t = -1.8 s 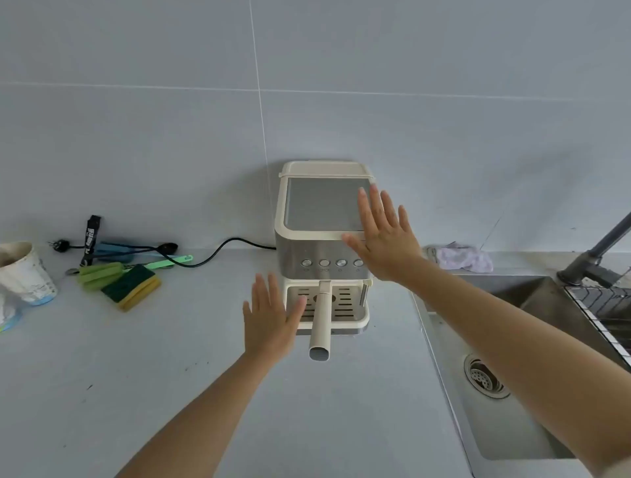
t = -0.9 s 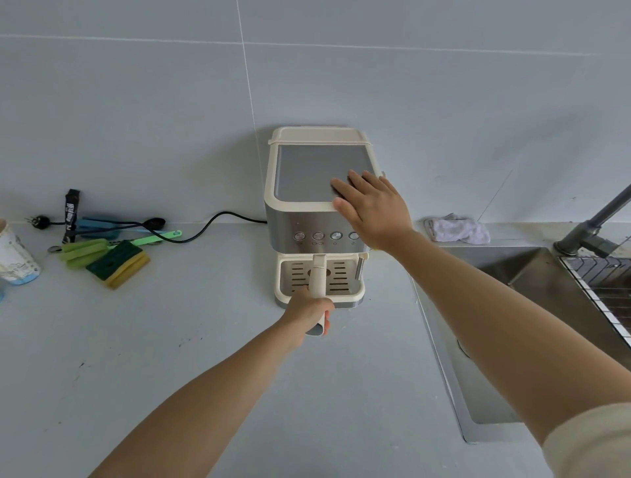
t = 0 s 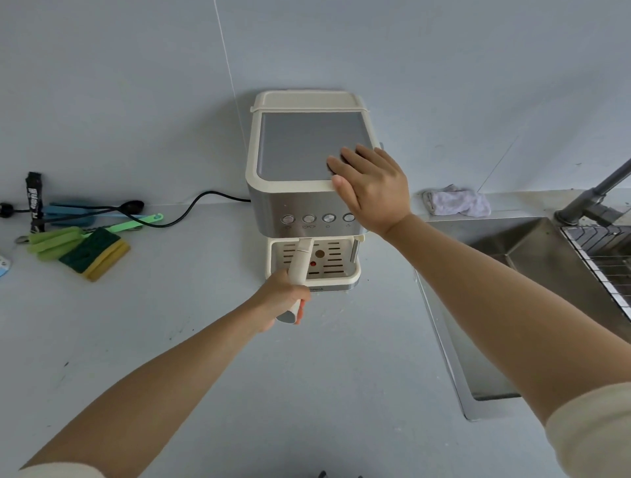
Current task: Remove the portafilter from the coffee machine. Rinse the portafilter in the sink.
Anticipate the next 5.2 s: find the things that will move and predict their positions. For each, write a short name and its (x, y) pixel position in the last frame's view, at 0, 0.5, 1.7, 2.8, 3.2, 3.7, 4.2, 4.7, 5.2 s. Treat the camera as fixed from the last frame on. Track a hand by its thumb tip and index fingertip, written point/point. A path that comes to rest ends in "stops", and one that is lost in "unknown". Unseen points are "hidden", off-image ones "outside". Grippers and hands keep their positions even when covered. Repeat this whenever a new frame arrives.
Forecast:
portafilter with cream handle: (301, 260) (251, 239) (315, 325) (504, 275) (562, 261) (573, 246) (585, 250) (593, 256) (607, 268)
left hand: (308, 299)/(304, 284) (244, 264)/(253, 254) (303, 374)/(304, 364) (491, 320)/(488, 311) (543, 302)/(546, 296) (554, 282)/(554, 275) (566, 289)/(564, 280) (579, 298)/(568, 288) (590, 308)/(577, 299)
right hand: (339, 163)/(336, 160) (338, 163)/(335, 161) (332, 166)/(336, 169) (569, 236)/(589, 207) outside outside (617, 212)/outside (626, 217)/outside (628, 215)/outside

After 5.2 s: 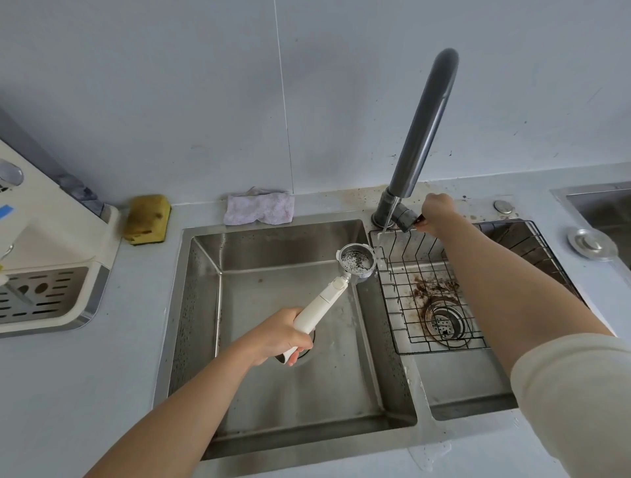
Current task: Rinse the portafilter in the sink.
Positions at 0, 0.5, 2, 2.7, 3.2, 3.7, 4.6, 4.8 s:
portafilter with cream handle: (326, 299) (333, 300) (357, 283) (347, 280) (329, 272) (324, 269) (344, 291) (348, 296)
dark gray faucet lever: (419, 219) (419, 218) (432, 207) stops
left hand: (308, 347)/(310, 332) (315, 349)/(315, 335) (347, 332)/(343, 318) (334, 325)/(336, 306) (303, 315)/(305, 297) (287, 298)/(294, 272) (336, 340)/(335, 328) (344, 345)/(345, 331)
right hand: (420, 219)/(427, 217) (423, 203)/(418, 207) (400, 228)/(390, 238) (391, 225)/(379, 233) (379, 226)/(367, 236) (379, 229)/(364, 236) (379, 231)/(378, 241) (380, 233)/(379, 239)

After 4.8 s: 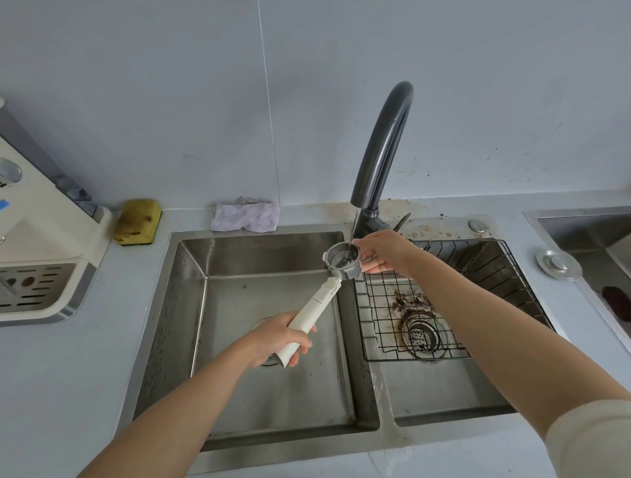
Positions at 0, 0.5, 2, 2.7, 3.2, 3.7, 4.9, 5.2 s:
portafilter with cream handle: (318, 301) (326, 286) (324, 296) (339, 290) (344, 271) (339, 246) (346, 229) (344, 247)
left hand: (311, 347)/(314, 335) (326, 330)/(323, 313) (327, 342)/(321, 333) (350, 337)/(349, 330) (367, 312)/(354, 309) (345, 266)/(353, 277) (361, 238)/(365, 249) (359, 262)/(359, 271)
right hand: (352, 243)/(352, 249) (356, 229)/(352, 239) (349, 236)/(339, 243) (352, 232)/(344, 237) (341, 220)/(340, 214) (340, 199)/(337, 187) (364, 175)/(347, 166) (363, 200)/(349, 192)

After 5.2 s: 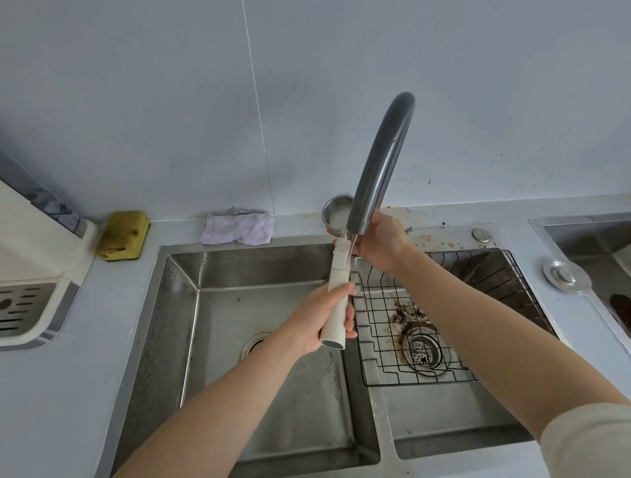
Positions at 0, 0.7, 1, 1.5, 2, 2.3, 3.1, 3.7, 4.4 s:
portafilter with cream handle: (340, 267) (327, 316) (323, 328) (314, 320) (312, 321) (313, 323) (283, 322) (246, 310) (233, 291)
left hand: (357, 285)/(356, 293) (341, 348)/(332, 350) (336, 364)/(327, 362) (319, 356)/(311, 354) (319, 357)/(307, 352) (317, 359)/(309, 355) (286, 356)/(277, 355) (231, 345)/(242, 319) (203, 323)/(194, 302)
right hand: (361, 214)/(345, 207) (354, 262)/(340, 258) (353, 274)/(340, 272) (382, 257)/(380, 256) (403, 218)/(396, 233) (400, 213)/(396, 232) (342, 248)/(337, 268) (293, 259)/(289, 285) (281, 287)/(286, 270)

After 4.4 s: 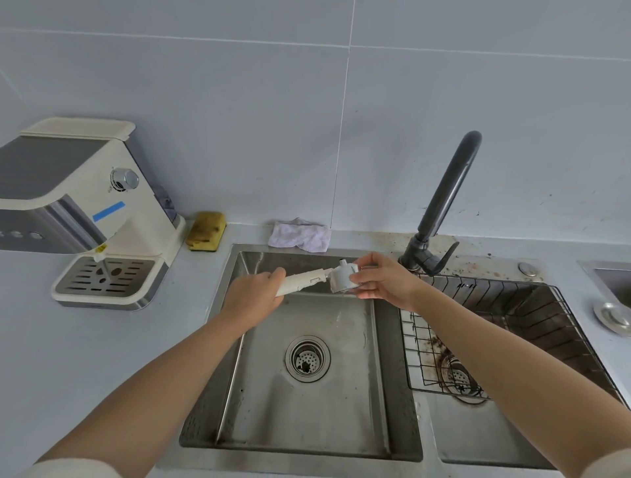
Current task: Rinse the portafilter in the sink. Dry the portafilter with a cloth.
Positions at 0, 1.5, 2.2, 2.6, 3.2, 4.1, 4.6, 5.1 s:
portafilter with cream handle: (306, 280) (291, 305) (267, 293) (264, 296) (269, 278) (302, 291) (306, 293) (307, 287)
pale lavender cloth: (299, 236) (299, 236) (299, 236) (286, 236) (305, 243) (315, 259) (340, 256) (344, 263)
left hand: (274, 306)/(272, 286) (288, 330)/(285, 327) (277, 313)/(270, 314) (275, 314)/(271, 314) (282, 296)/(277, 301) (322, 310)/(315, 311) (312, 328)/(307, 328) (310, 321)/(303, 324)
right hand: (348, 281)/(353, 268) (308, 258)/(318, 274) (289, 246)/(281, 226) (288, 241)/(280, 230) (302, 224)/(298, 231) (299, 223)/(295, 221) (324, 217)/(314, 233) (333, 227)/(321, 239)

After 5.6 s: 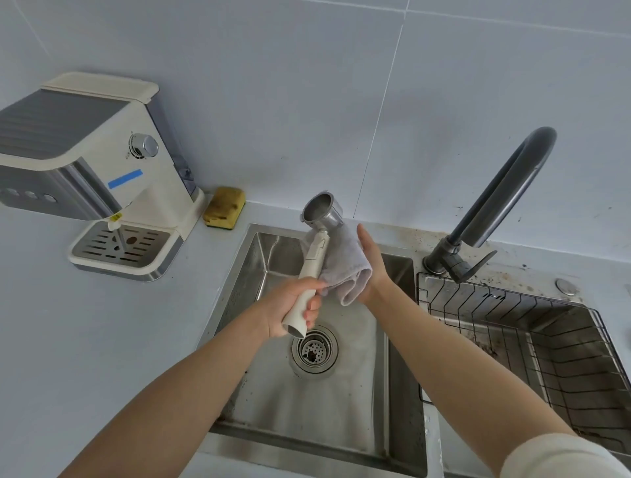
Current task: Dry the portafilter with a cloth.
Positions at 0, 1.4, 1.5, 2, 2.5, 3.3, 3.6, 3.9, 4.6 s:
portafilter with cream handle: (313, 261) (332, 250) (330, 246) (335, 240) (326, 254) (311, 270) (307, 278) (301, 277) (293, 288)
pale lavender cloth: (342, 259) (323, 265) (318, 270) (327, 268) (312, 289) (315, 320) (318, 329) (313, 334) (366, 274)
left hand: (329, 288)/(323, 293) (319, 299)/(314, 287) (312, 279)/(315, 287) (323, 255)/(326, 249) (294, 256)/(301, 260) (303, 263)/(317, 276) (312, 269)/(320, 275) (305, 259)/(313, 264) (308, 300)/(312, 287)
right hand: (355, 226)/(316, 234) (320, 239)/(312, 242) (311, 245)/(300, 249) (314, 241)/(305, 242) (299, 270)/(291, 274) (293, 307)/(293, 303) (299, 315)/(305, 320) (291, 320)/(288, 318) (358, 236)/(348, 236)

